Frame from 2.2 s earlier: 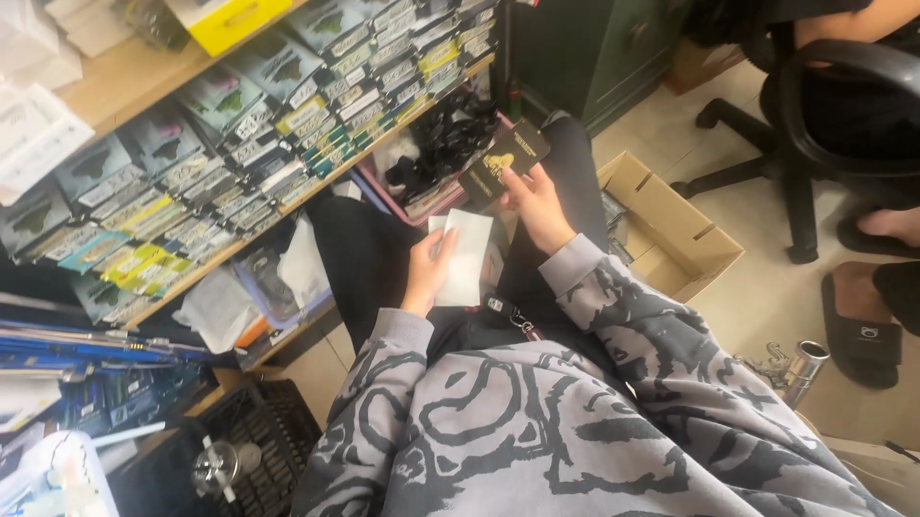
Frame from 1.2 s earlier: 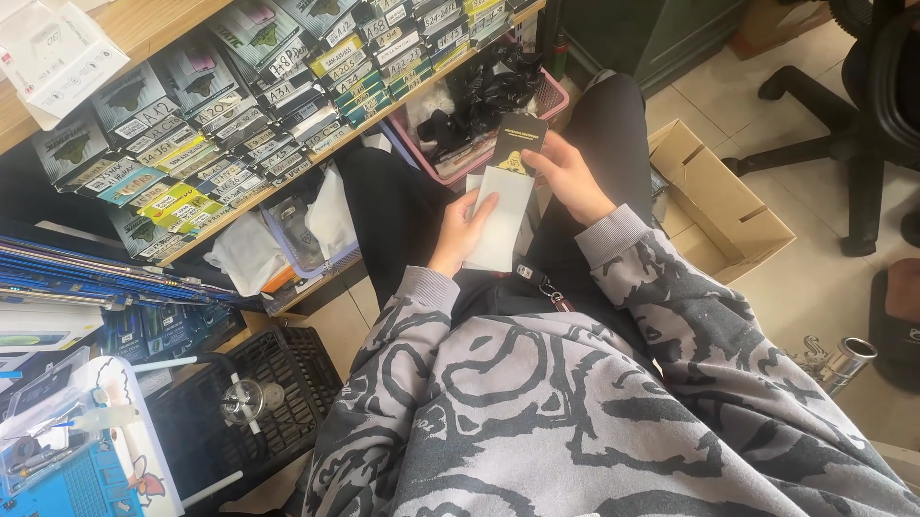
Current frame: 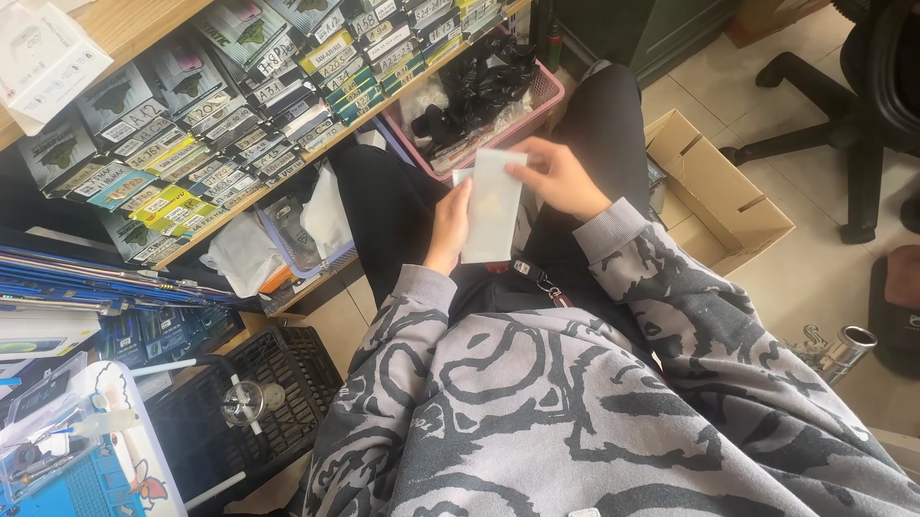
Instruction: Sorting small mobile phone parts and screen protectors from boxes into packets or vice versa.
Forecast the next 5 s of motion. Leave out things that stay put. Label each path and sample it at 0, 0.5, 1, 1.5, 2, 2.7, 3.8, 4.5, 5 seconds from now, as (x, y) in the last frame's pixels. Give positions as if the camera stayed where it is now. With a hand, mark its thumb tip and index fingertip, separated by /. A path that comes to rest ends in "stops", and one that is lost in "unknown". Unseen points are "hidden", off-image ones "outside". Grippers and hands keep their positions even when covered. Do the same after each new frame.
white paper sleeve: (492, 205) (726, 116) (691, 205) (670, 258) hidden hidden hidden hidden hidden
white paper sleeve: (461, 178) (484, 221) (485, 222) (485, 223) (484, 221) (484, 222) (489, 225) (491, 210) (486, 210)
black screen protector with gold warrior print: hidden hidden hidden hidden hidden hidden hidden (510, 153) (531, 144)
left hand: (471, 182)/(487, 182) (487, 199)/(494, 191) (488, 201)/(494, 189) (489, 200)/(494, 189) (488, 201)/(479, 175) (492, 198)/(472, 181) (497, 204)/(488, 188) (500, 197)/(496, 209) (480, 194)/(487, 201)
right hand: (507, 165)/(503, 154) (758, 142)/(782, 121) (702, 251)/(702, 253) (681, 253)/(687, 262) (695, 165)/(692, 163) (500, 174)/(493, 171) (497, 185)/(495, 185) (508, 154)/(509, 155) (551, 116)/(542, 113)

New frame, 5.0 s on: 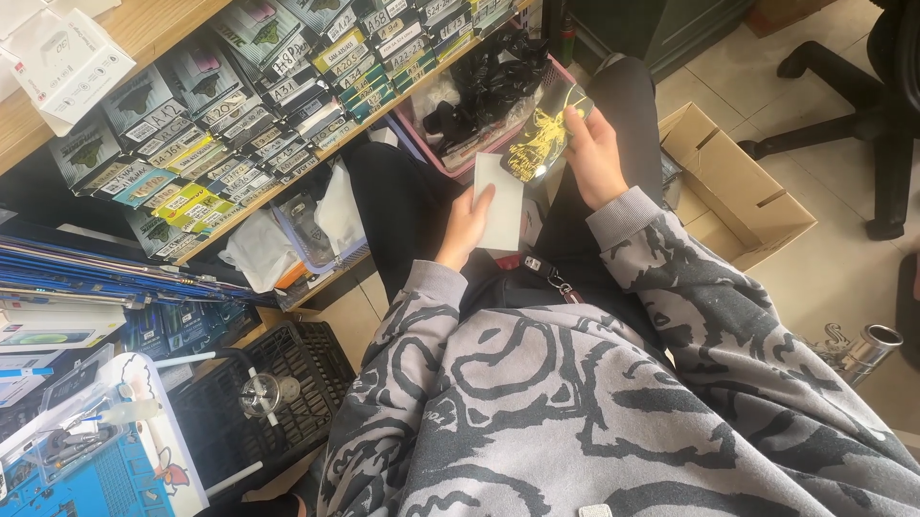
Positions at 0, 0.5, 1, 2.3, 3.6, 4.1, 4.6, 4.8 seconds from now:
black screen protector with gold warrior print: (545, 135) (527, 149) (517, 144) (521, 148) (510, 148) (492, 137) (499, 140) (507, 143)
left hand: (493, 186)/(500, 193) (504, 187)/(510, 192) (493, 184)/(498, 190) (491, 183)/(496, 191) (488, 179)/(492, 184) (474, 175)/(479, 180) (477, 174)/(480, 179) (483, 175)/(486, 180)
right hand: (565, 107)/(556, 104) (542, 127)/(553, 100) (493, 184)/(477, 164) (505, 167)/(487, 166) (525, 139)/(529, 99) (500, 192)/(480, 176) (513, 151)/(495, 154) (531, 132)/(531, 98)

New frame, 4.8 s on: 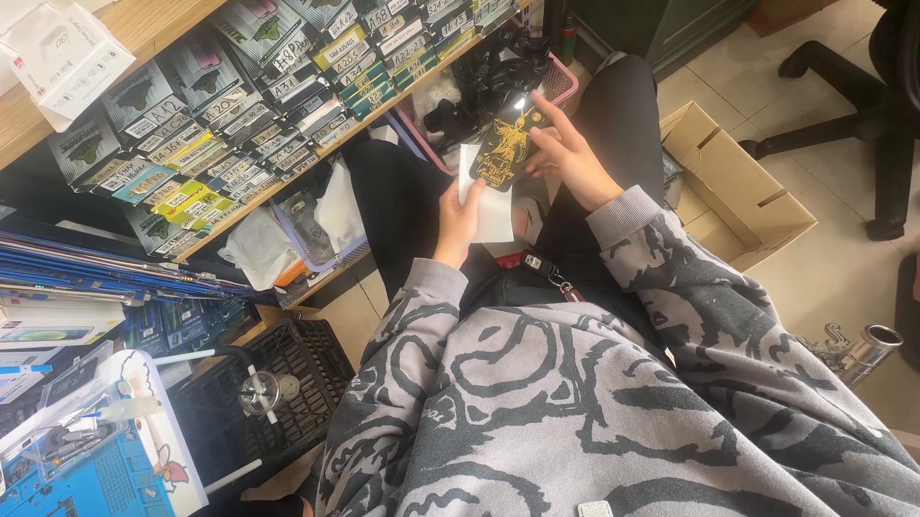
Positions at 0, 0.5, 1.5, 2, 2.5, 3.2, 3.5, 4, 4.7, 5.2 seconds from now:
black screen protector with gold warrior print: (509, 141) (490, 135) (510, 142) (517, 153) (526, 141) (518, 145) (522, 143) (514, 152) (516, 149) (521, 136)
right hand: (533, 130)/(533, 96) (499, 184)/(479, 174) (500, 178)/(485, 143) (527, 134)/(524, 98) (503, 195)/(481, 178) (504, 167)/(493, 131) (504, 170)/(486, 166) (520, 144)/(523, 97) (532, 135)/(541, 93) (525, 142)/(525, 137)

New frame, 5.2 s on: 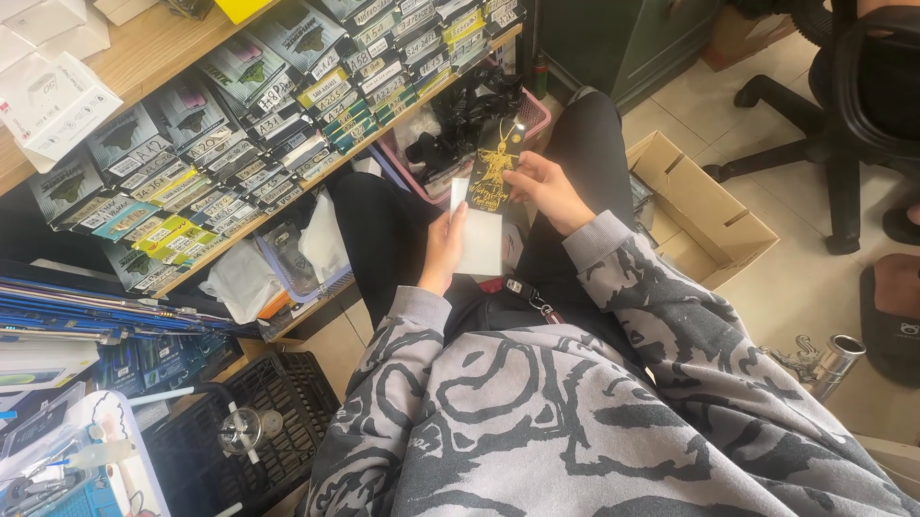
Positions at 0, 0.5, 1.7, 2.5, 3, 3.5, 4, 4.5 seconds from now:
white paper sleeve: (479, 233) (483, 228) (479, 228) (482, 232) (486, 232) (486, 233) (489, 234) (500, 248)
black screen protector with gold warrior print: (496, 167) (521, 136) (481, 177) hidden hidden hidden hidden hidden
stack of white paper sleeves: hidden hidden hidden (668, 263) (663, 263) (665, 260) (679, 262) (717, 206)
left hand: (467, 202)/(478, 215) (481, 208)/(486, 217) (473, 205)/(481, 216) (481, 213)/(479, 213) (485, 211)/(486, 217) (488, 212)/(487, 219) (490, 213)/(489, 220) (508, 244)/(502, 229)
right hand: (500, 172)/(500, 168) (518, 148)/(525, 127) (488, 184)/(481, 161) (683, 189)/(687, 199) (645, 268)/(669, 268) (645, 271)/(667, 272) (682, 272)/(690, 268) (737, 220)/(736, 225)

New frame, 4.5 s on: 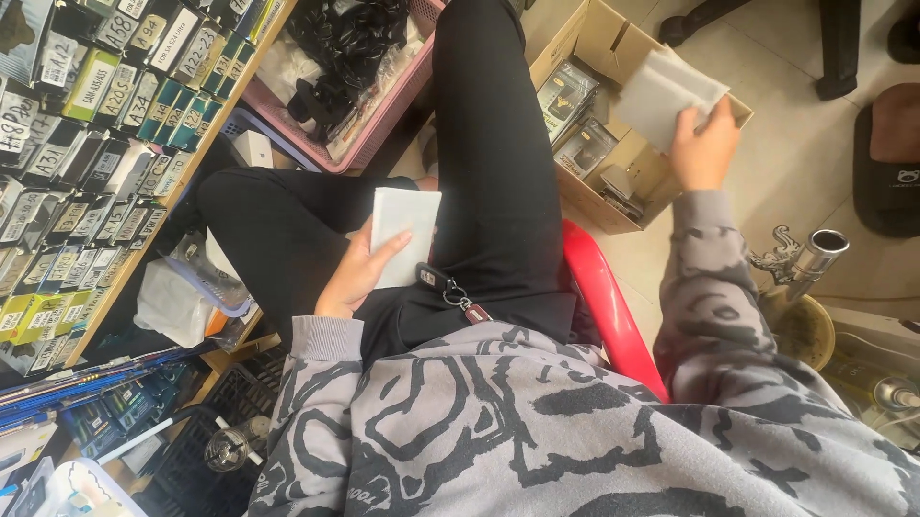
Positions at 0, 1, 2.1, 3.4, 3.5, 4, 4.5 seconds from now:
stack of white paper sleeves: (668, 101) (482, 225) (436, 254) (449, 276) (456, 272) (460, 269) (440, 264)
left hand: (407, 234)/(403, 207) (488, 268)/(458, 188) (463, 257)/(433, 190) (447, 247)/(492, 252) (450, 243)/(493, 253) (468, 237)/(461, 184) (436, 230)/(431, 171)
right hand: (697, 109)/(697, 116) (566, 140)/(538, 143) (602, 189)/(610, 185) (467, 218)/(469, 214) (496, 175)/(494, 172) (499, 222)/(499, 209) (461, 242)/(457, 230)

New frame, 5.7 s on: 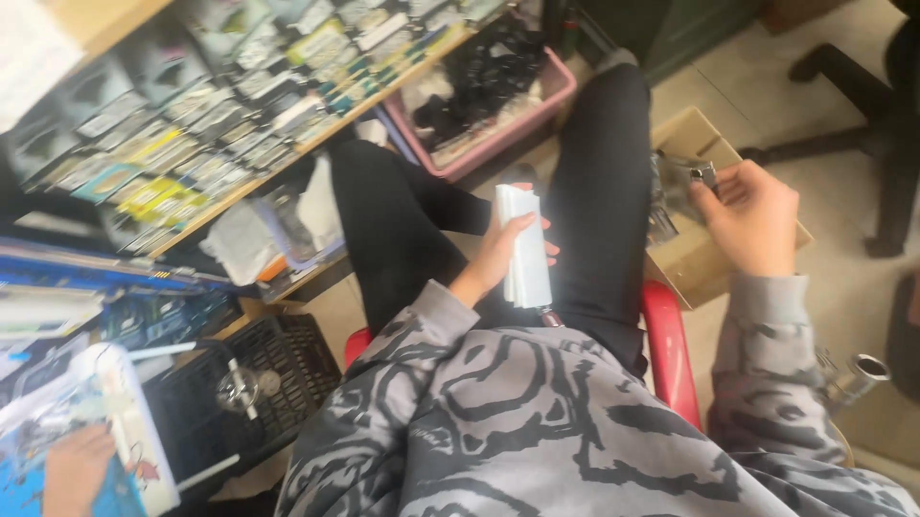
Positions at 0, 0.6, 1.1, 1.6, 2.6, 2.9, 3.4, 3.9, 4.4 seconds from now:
stack of white paper sleeves: (523, 246) (468, 230) (385, 207) (401, 210) hidden hidden hidden hidden hidden
small printed screen protector box: (687, 187) (540, 230) (498, 232) (474, 248) (461, 215) (465, 216) (464, 220) (462, 218) (462, 193)
left hand: (532, 214)/(531, 193) (469, 188)/(459, 172) (351, 184)/(349, 165) (364, 189)/(363, 171) (435, 199)/(444, 159) (448, 204)/(459, 170) (450, 209)/(463, 181) (439, 202)/(457, 172) (437, 194)/(451, 176)
right hand: (699, 189)/(710, 192) (482, 247)/(486, 220) (482, 262)/(466, 200) (453, 276)/(442, 204) (443, 237)/(471, 156) (444, 239)/(466, 165) (443, 247)/(460, 173) (442, 243)/(464, 161) (453, 227)/(480, 144)

